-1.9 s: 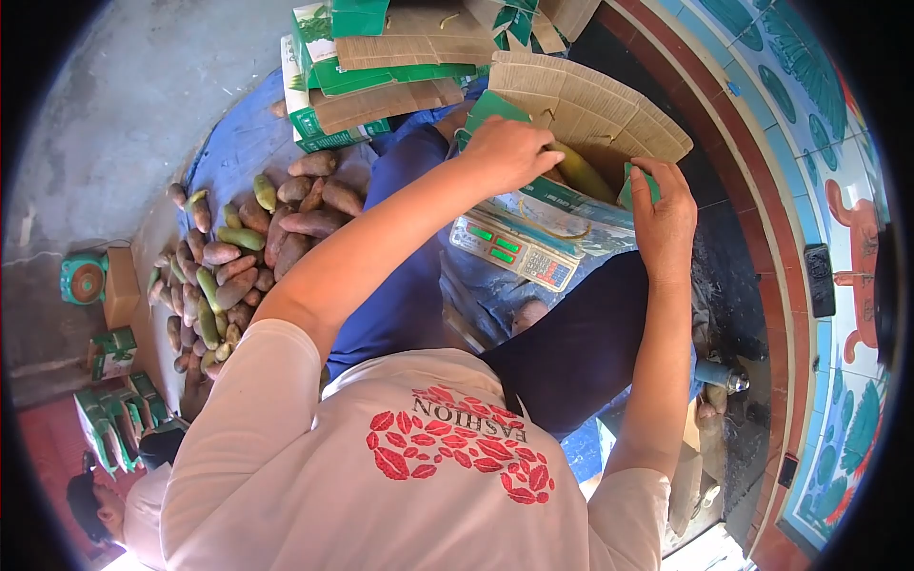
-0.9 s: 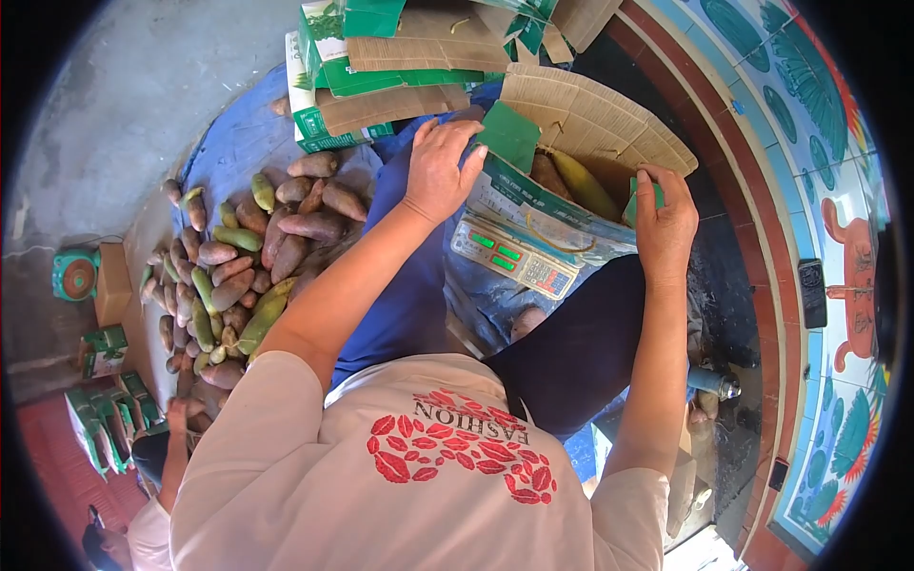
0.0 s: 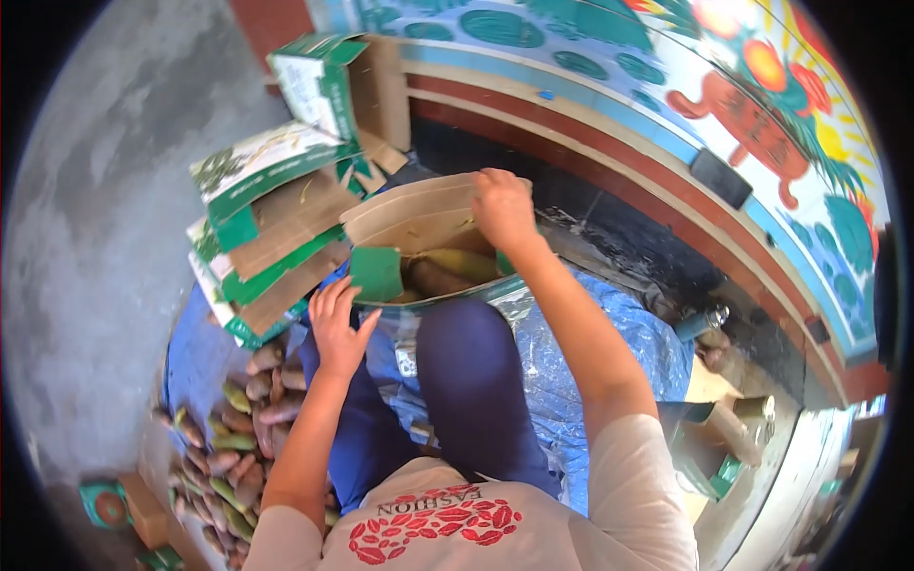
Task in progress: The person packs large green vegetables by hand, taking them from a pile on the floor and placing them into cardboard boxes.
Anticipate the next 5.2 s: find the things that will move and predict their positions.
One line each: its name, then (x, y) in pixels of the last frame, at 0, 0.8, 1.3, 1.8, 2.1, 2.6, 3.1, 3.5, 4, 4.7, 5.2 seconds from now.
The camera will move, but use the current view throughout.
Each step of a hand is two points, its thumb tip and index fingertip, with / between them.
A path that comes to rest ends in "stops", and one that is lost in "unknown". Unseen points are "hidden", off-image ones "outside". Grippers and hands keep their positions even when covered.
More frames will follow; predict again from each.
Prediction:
green cardboard box filled with vegetables: (436, 250) (447, 256) (447, 258) (446, 260) (445, 261) (462, 274) (590, 353) (618, 439) stops
open green and white cardboard box: (707, 445) (707, 445) (707, 445) (707, 445) (707, 445) (707, 445) (707, 445) (707, 445) (707, 445) (680, 348) (474, 239)
left hand: (377, 313)/(358, 290) (397, 307)/(387, 294) (398, 305)/(386, 296) (398, 305)/(386, 297) (395, 308)/(385, 298) (400, 314)/(387, 311) (537, 362)/(536, 354) (577, 426)/(577, 421) (505, 321)/(506, 310) (347, 303)/(347, 302) (393, 306)/(377, 259)
right hand: (477, 197)/(477, 181) (480, 203)/(478, 203) (478, 208)/(481, 208) (476, 212)/(480, 211) (479, 216)/(480, 215) (506, 240)/(506, 239) (657, 360)/(661, 364) (673, 448)/(675, 455) (695, 486)/(700, 469) (714, 372)/(719, 371) (476, 273)/(472, 270)

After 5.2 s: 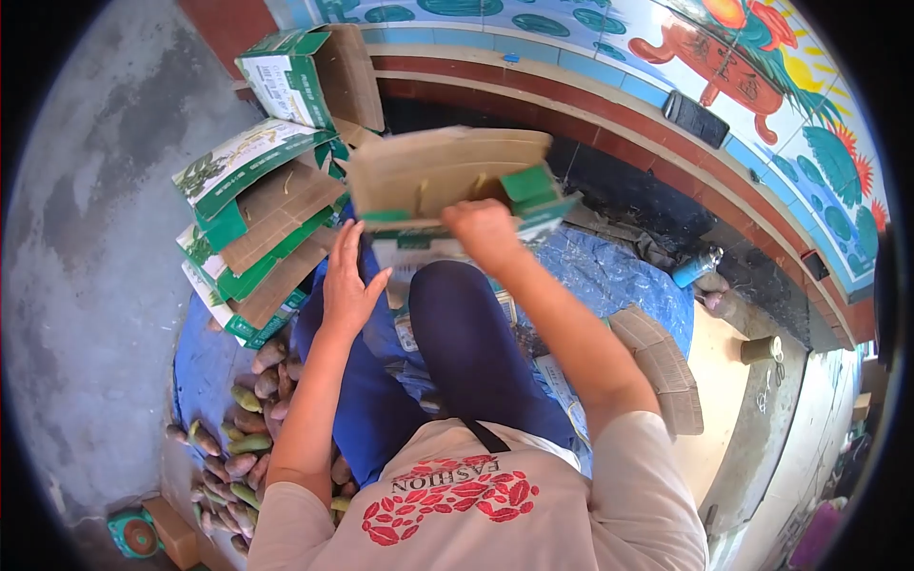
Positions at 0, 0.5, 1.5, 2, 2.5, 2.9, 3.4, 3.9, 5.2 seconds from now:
green cardboard box filled with vegetables: (628, 383) (628, 383) (696, 408) (705, 413) (623, 435) (623, 435) (623, 435) (623, 435) hidden
open green and white cardboard box: (454, 197) (437, 219) (442, 225) (442, 222) (431, 235) (430, 229) (433, 230) (429, 225) (414, 231)
left hand: (383, 271)/(361, 226) (373, 272)/(373, 260) (382, 281)/(376, 265) (390, 275)/(385, 271) (363, 286)/(368, 287) (370, 284)/(371, 280) (360, 279)/(352, 259) (289, 311)/(281, 300) (367, 467)/(365, 462)
right hand: (460, 228)/(456, 226) (613, 292)/(620, 271) (732, 446)/(729, 453) (758, 434)/(764, 435) (593, 264)/(586, 243) (490, 246)/(479, 224) (488, 242)/(491, 231) (482, 240)/(480, 232) (472, 243)/(458, 235)

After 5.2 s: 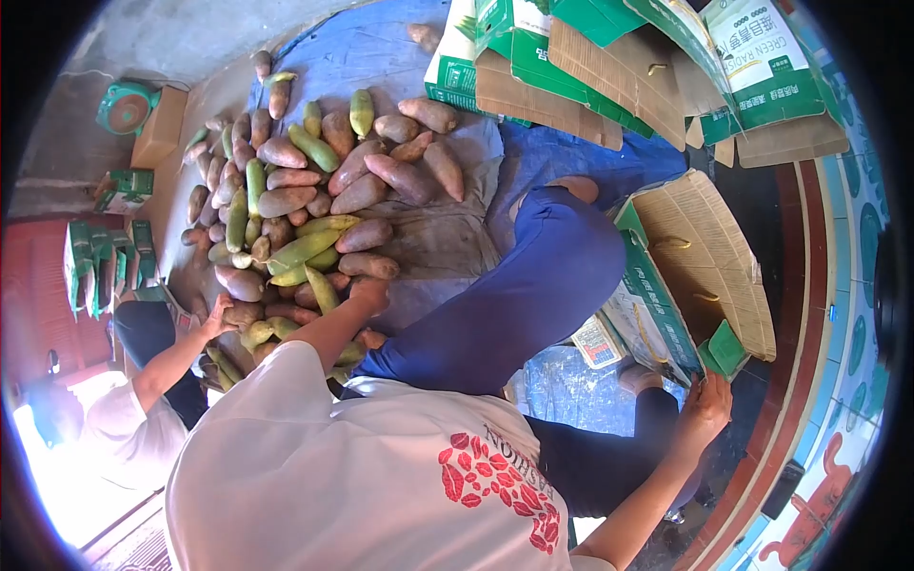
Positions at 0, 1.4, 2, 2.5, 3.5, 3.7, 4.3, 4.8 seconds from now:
long green radish: (323, 290) (323, 290) (333, 313) (411, 265) (434, 274) (432, 273) (531, 235) (739, 350)
left hand: (383, 301)/(385, 291) (311, 288)/(311, 279) (342, 314)/(341, 287) (399, 266)/(375, 254) (423, 270)/(417, 259) (415, 267)/(399, 255) (479, 221)/(459, 200) (696, 322)/(694, 277)
right hand: (699, 380)/(707, 367) (695, 371)/(717, 357) (695, 362)/(717, 352) (695, 366)/(715, 357) (688, 370)/(707, 356) (687, 375)/(705, 360) (685, 378)/(703, 366) (685, 376)/(698, 373)

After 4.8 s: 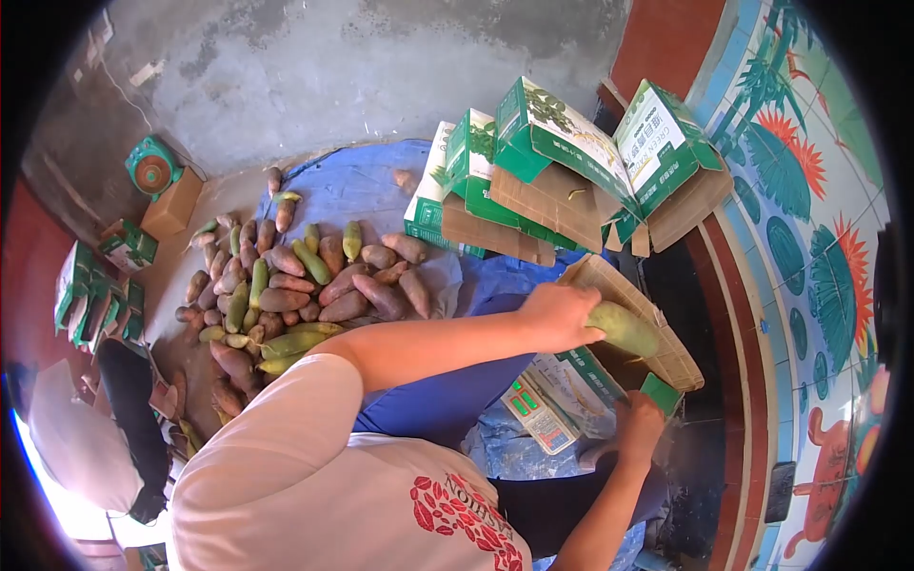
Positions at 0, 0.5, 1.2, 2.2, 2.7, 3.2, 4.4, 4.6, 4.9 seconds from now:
left hand: (596, 336)/(588, 309) (603, 352)/(599, 342) (622, 348)/(610, 339) (601, 351)/(597, 347) (602, 353)/(599, 349) (595, 360)/(604, 346) (325, 444)/(324, 430) (319, 445)/(323, 430) (321, 435)/(321, 417)
right hand: (620, 406)/(630, 399) (621, 403)/(627, 400) (622, 399)/(628, 390) (647, 394)/(649, 393) (644, 402)/(644, 401) (642, 411)/(647, 399) (702, 425)/(705, 425) stops

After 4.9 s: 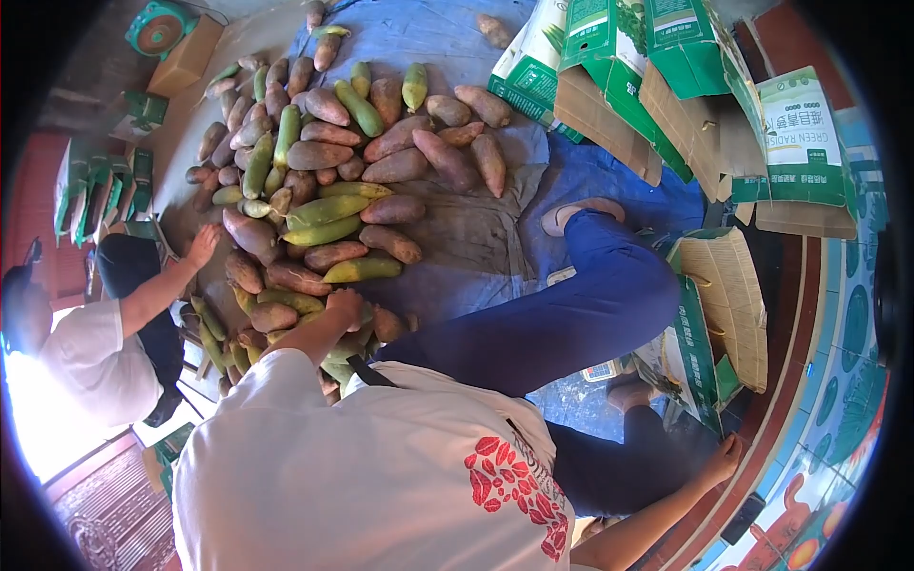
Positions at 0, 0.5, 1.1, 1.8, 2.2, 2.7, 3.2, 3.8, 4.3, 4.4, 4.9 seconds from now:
tapered green radish: (357, 328) (415, 232) (441, 223) stops
thick green radish: (327, 211) (327, 211) (327, 211) (343, 229) (354, 230) (364, 236) (369, 233) (406, 226) (560, 218) (599, 248) (637, 356)
left hand: (353, 326)/(355, 302) (412, 220)/(393, 208) (307, 230)/(293, 204) (326, 258)/(310, 230) (355, 261)/(329, 238) (365, 275)/(341, 259) (386, 257)/(376, 255) (406, 229)/(395, 230) (525, 241)/(529, 225) (556, 275)/(564, 245) (616, 322)/(623, 305)
right hand: (733, 436)/(733, 433) (733, 437)/(734, 433) (731, 438)/(731, 435) (732, 435)/(731, 431) (731, 437)/(731, 432) (731, 437)/(730, 431) (731, 436)/(731, 431) (742, 418)/(769, 401) (690, 375)/(716, 354) (687, 372)/(724, 345) (675, 410)/(728, 388)

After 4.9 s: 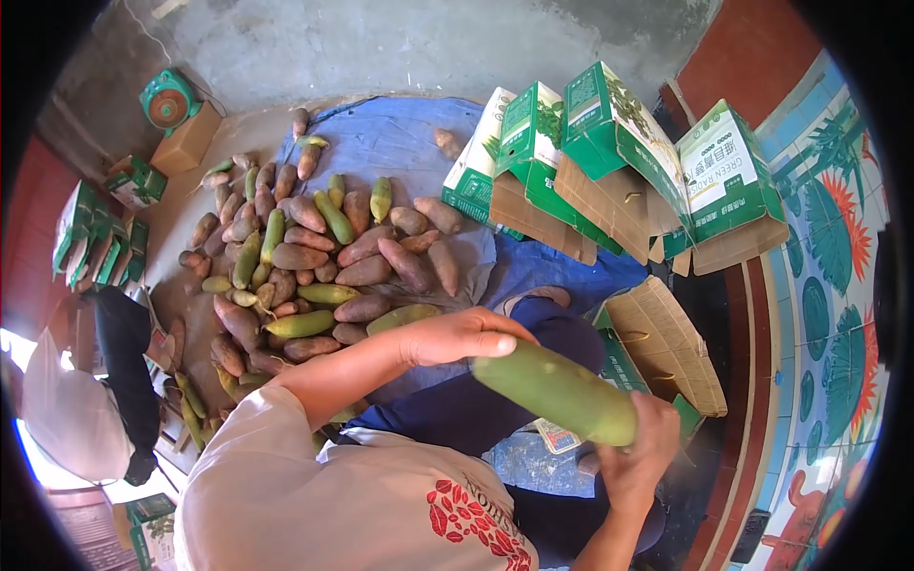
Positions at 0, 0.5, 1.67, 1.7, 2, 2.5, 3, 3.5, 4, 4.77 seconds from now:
tapered green radish: (403, 320) (403, 320) (403, 320) (403, 320) (403, 320) (403, 320) (403, 320) (410, 324) (403, 323) (379, 326)
thick green radish: (554, 390) (678, 395) hidden hidden hidden hidden hidden hidden hidden hidden
left hand: (510, 351)/(531, 349) (393, 337)/(384, 330) (366, 363)/(354, 348) (366, 361)/(354, 346) (367, 362)/(354, 344) (362, 364)/(350, 347) (382, 342)/(374, 318) (382, 339)/(376, 325) (395, 341)/(376, 329) (382, 336)/(364, 315)
right hand: (601, 429)/(639, 393) (681, 432)/(709, 419) (683, 372)/(685, 379) (681, 370)/(685, 374) (638, 348)/(669, 320) (558, 331)/(597, 284) (555, 318)/(572, 287) (556, 318)/(573, 290) (556, 319)/(571, 290) (543, 317)/(562, 285)

